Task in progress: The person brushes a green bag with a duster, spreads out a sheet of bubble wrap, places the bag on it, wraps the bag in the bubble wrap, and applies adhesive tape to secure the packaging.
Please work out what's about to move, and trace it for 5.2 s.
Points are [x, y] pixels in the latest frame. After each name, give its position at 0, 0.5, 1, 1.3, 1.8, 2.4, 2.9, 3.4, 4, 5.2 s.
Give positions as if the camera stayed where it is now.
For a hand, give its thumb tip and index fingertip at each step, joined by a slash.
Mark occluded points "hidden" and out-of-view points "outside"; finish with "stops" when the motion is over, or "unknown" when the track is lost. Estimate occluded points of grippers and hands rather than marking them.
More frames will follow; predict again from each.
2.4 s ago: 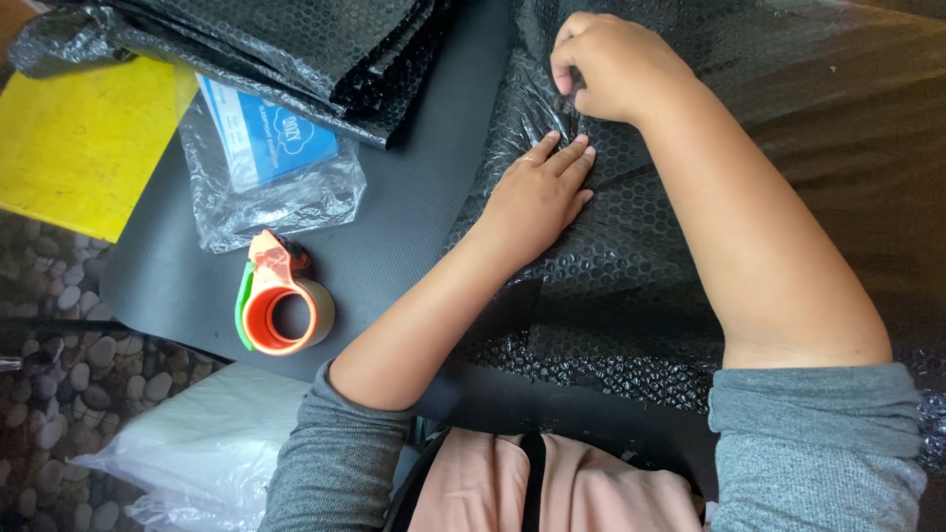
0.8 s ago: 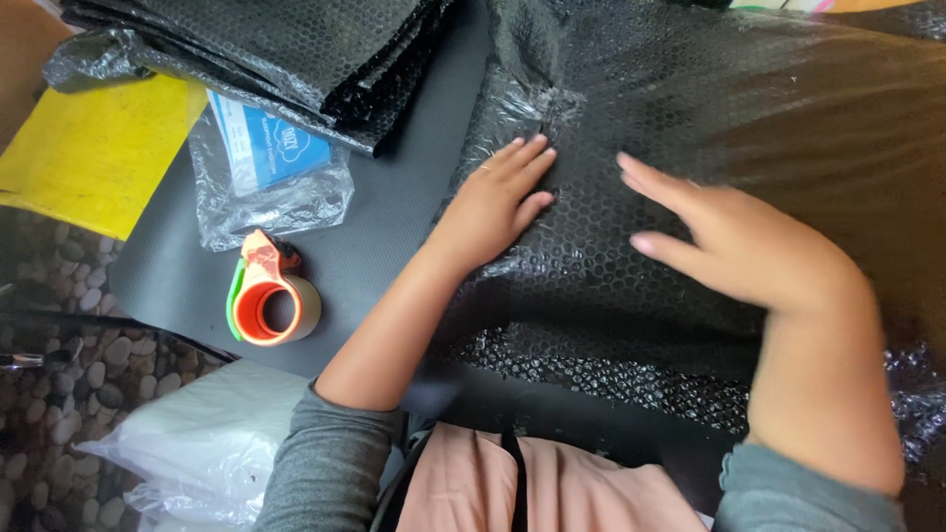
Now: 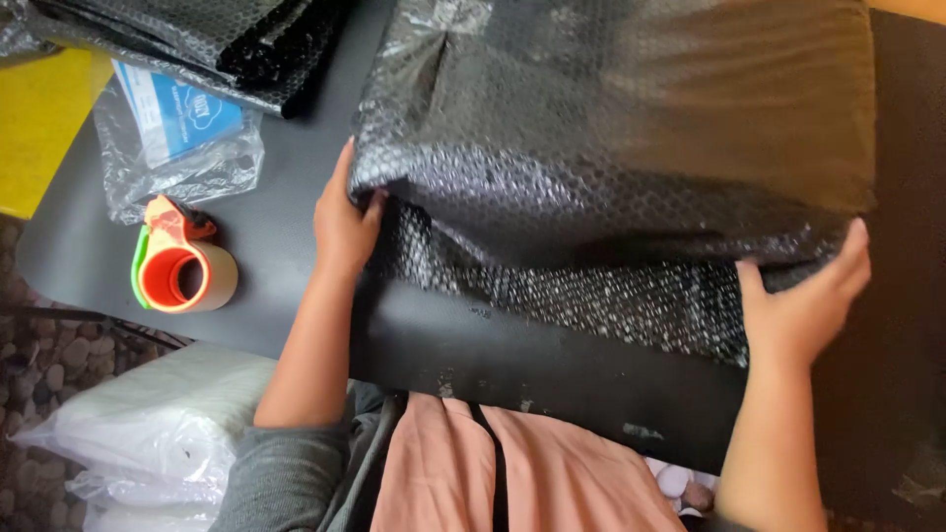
black bubble wrap package: [613, 148] [616, 150] [612, 151] [608, 150] [608, 155] [602, 151] [600, 148] [631, 160] stops
orange and green tape dispenser: [180, 262] [180, 262] [180, 262] [180, 262] [180, 262] [180, 262] [174, 254] [190, 273] [549, 361] [554, 350]
left hand: [381, 195]/[352, 141] [402, 194]/[401, 184] [440, 240]/[466, 231] [474, 289]/[476, 250] [479, 240]/[482, 210] [481, 262]/[479, 220] [254, 266]/[141, 228] [232, 291]/[129, 260] [538, 433]/[538, 308] [539, 424]/[525, 400]
right hand: [750, 265]/[860, 225] [688, 254]/[665, 242] [600, 272]/[599, 276] [590, 269]/[586, 251] [597, 267]/[590, 239] [604, 259]/[597, 242] [608, 265]/[600, 251] [614, 328]/[610, 321] [600, 351]/[607, 313] [600, 335]/[620, 343]

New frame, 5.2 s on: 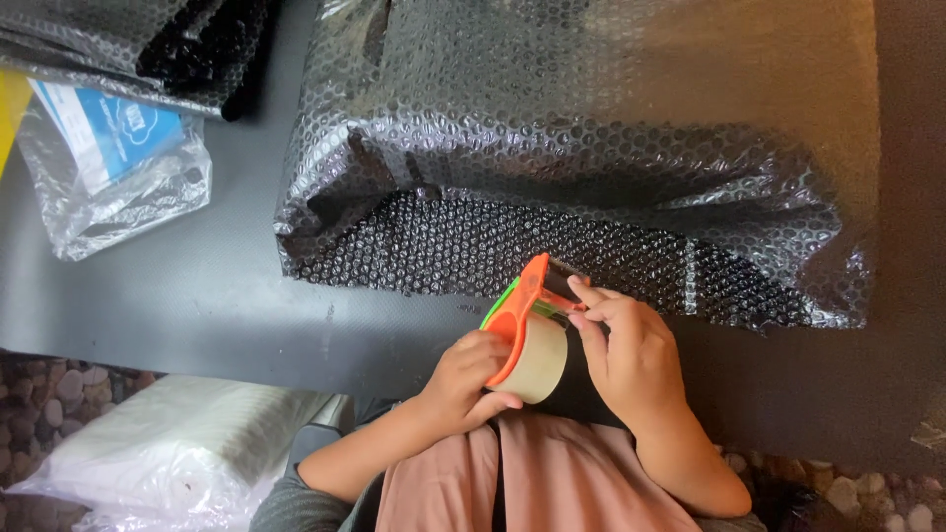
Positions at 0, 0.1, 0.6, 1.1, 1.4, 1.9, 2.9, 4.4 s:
orange and green tape dispenser: [528, 331] [528, 335] [531, 347] [523, 354] [527, 354] [531, 355] [492, 304] [724, 340]
clear tape piece: hidden hidden [607, 346] [639, 328] [607, 304] [582, 301] [715, 283] outside
left hand: [521, 407]/[507, 384] [520, 414]/[500, 392] [519, 430]/[484, 394] [506, 415]/[485, 397] [500, 410]/[483, 401] [501, 428]/[491, 401] [507, 387]/[462, 356] [688, 406]/[666, 373]
right hand: [572, 312]/[592, 317] [570, 318]/[595, 319] [636, 332]/[661, 342] [673, 311]/[701, 318] [621, 280]/[639, 287] [574, 288]/[597, 285] [733, 304]/[731, 302] outside

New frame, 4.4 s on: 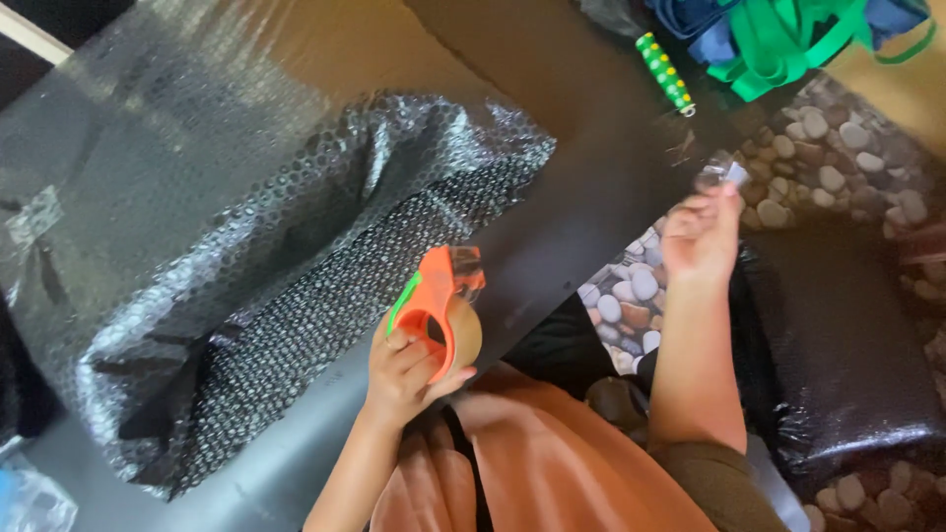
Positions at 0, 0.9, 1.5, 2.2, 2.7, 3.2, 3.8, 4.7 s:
orange and green tape dispenser: [439, 313] [458, 286] [449, 292] [456, 301] [467, 308] [471, 303] stops
clear tape piece: hidden hidden hidden [477, 305] [508, 248] [505, 250] [701, 180] [686, 183]
left hand: [472, 375]/[445, 364] [486, 341]/[465, 332] [481, 347]/[462, 344] [487, 362]/[455, 353] [489, 370]/[456, 363] [492, 363]/[457, 359] [495, 361]/[464, 356] [495, 361]/[471, 354]
right hand: [727, 182]/[718, 191] [735, 191]/[721, 206] [457, 264]/[454, 243] [489, 294]/[504, 297] [516, 213]/[527, 212] [483, 234]/[502, 230] [701, 186]/[708, 206] [719, 201]/[700, 221]

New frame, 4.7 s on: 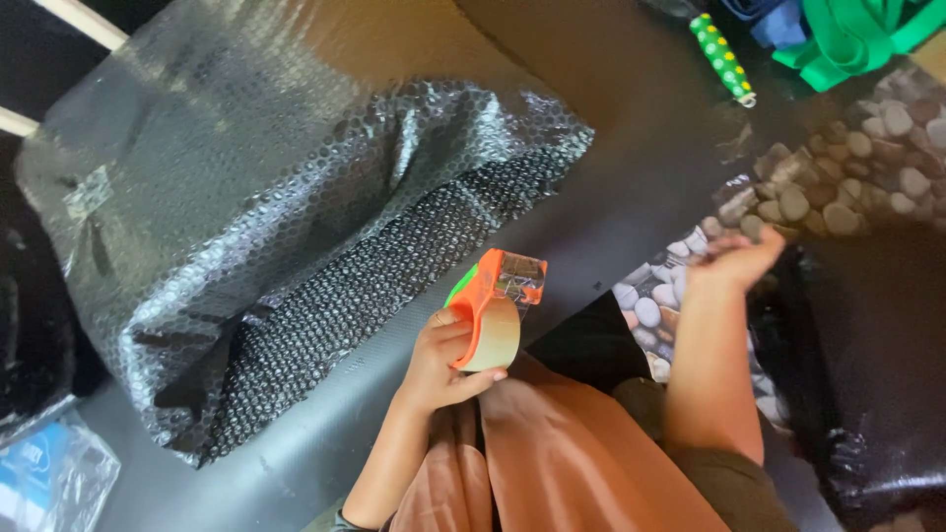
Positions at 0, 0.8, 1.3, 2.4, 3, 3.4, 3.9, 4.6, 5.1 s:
orange and green tape dispenser: [489, 310] [480, 325] [479, 326] [457, 378] [464, 380] [470, 390] [440, 369] [489, 364] [475, 358]
clear tape piece: hidden hidden hidden [536, 325] [527, 314] [534, 342] [651, 228] [694, 219] [700, 221]
left hand: [506, 374]/[483, 363] [499, 387]/[482, 377] [496, 385]/[477, 376] [449, 437]/[424, 425] [450, 431]/[428, 428] [467, 443]/[434, 439] [466, 445]/[427, 443] [489, 419]/[455, 418] [483, 418]/[446, 417]
right hand: [768, 217]/[744, 237] [499, 294]/[502, 262] [501, 299]/[510, 303] [562, 308]/[582, 302] [529, 298]/[560, 294] [514, 322]/[543, 317] [659, 237]/[679, 252] [695, 218]/[707, 246] [753, 242]/[767, 245]

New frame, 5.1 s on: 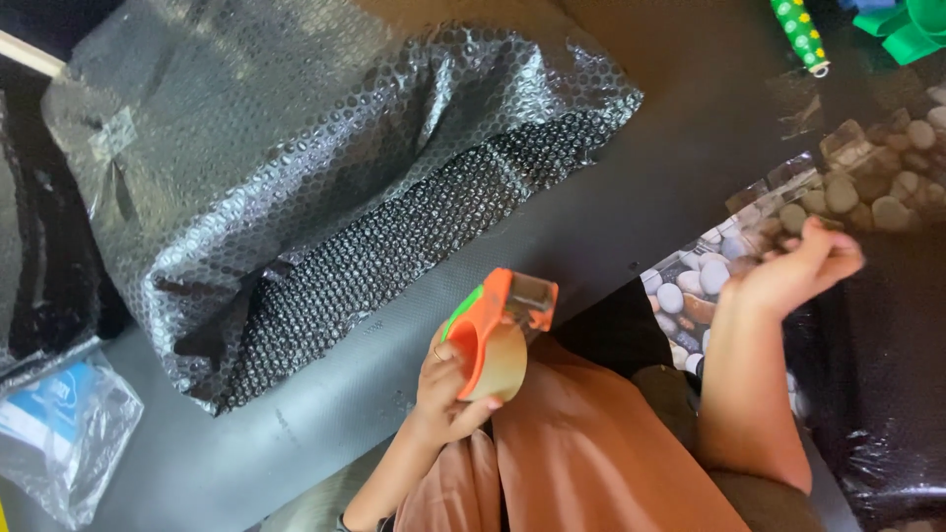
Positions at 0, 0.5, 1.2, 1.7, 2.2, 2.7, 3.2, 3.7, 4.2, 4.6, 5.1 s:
orange and green tape dispenser: [492, 337] [470, 310] [454, 315] [480, 363] [483, 365] [480, 360] [488, 365] [493, 377] [487, 384] [519, 373] [503, 352]
clear tape piece: hidden hidden [432, 332] [453, 380] [521, 337] [534, 305] [543, 309] [556, 315] [541, 325] [575, 293] [726, 226]
left hand: [496, 398]/[459, 394] [492, 373]/[472, 368] [477, 383]/[459, 375] [487, 438]/[461, 408] [491, 438]/[465, 412] [486, 414]/[471, 406] [484, 415]/[473, 411] [481, 430]/[461, 419] [468, 434]/[446, 423] [505, 433]/[483, 418] [498, 419]/[481, 406]
right hand: [800, 235]/[816, 240] [500, 275]/[504, 232] [502, 304]/[515, 306] [544, 338]/[571, 348] [593, 294]/[624, 298] [576, 280]/[598, 277] [587, 281]/[609, 279] [595, 288]/[620, 289] [539, 305]/[571, 294] [594, 294]/[621, 312] [730, 231]/[746, 260]

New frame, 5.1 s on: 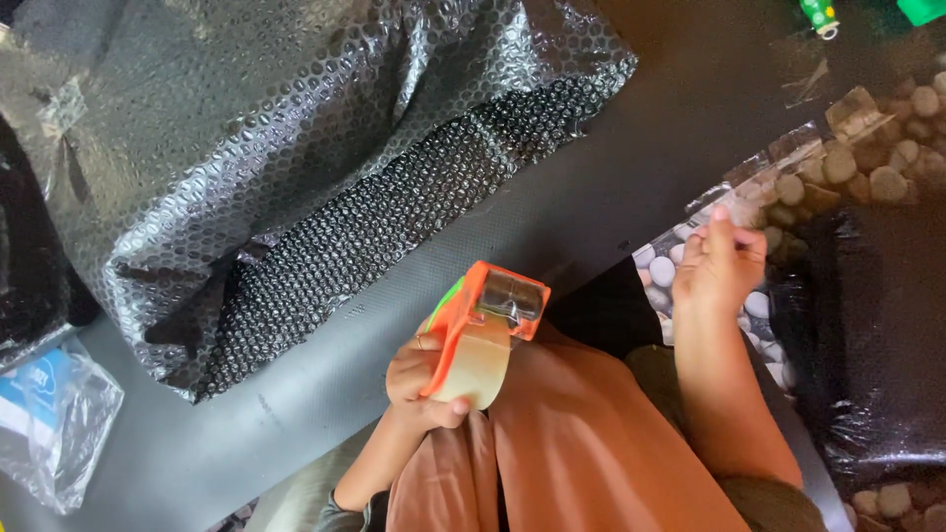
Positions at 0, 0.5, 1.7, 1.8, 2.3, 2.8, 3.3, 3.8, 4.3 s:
orange and green tape dispenser: [479, 337] [484, 338] [461, 331] [458, 329] [475, 349] [472, 360] [484, 384] [486, 380] [466, 349]
clear tape piece: hidden hidden hidden hidden [527, 344] [559, 295] [559, 313] [558, 328] [571, 314]
left hand: [472, 406]/[457, 392] [472, 401]/[460, 388] [486, 400]/[462, 386] [479, 398]/[458, 384] [479, 410]/[452, 398] [464, 414]/[449, 407] [469, 440]/[451, 425] [483, 444]/[453, 427] [471, 438]/[443, 413]
right hand: [717, 208]/[732, 239] [712, 221]/[687, 248] [491, 294]/[503, 298] [496, 298]/[509, 299] [555, 331]/[570, 333] [574, 284]/[599, 270] [553, 303]/[577, 288] [539, 310]/[576, 303] [586, 310]/[610, 320]

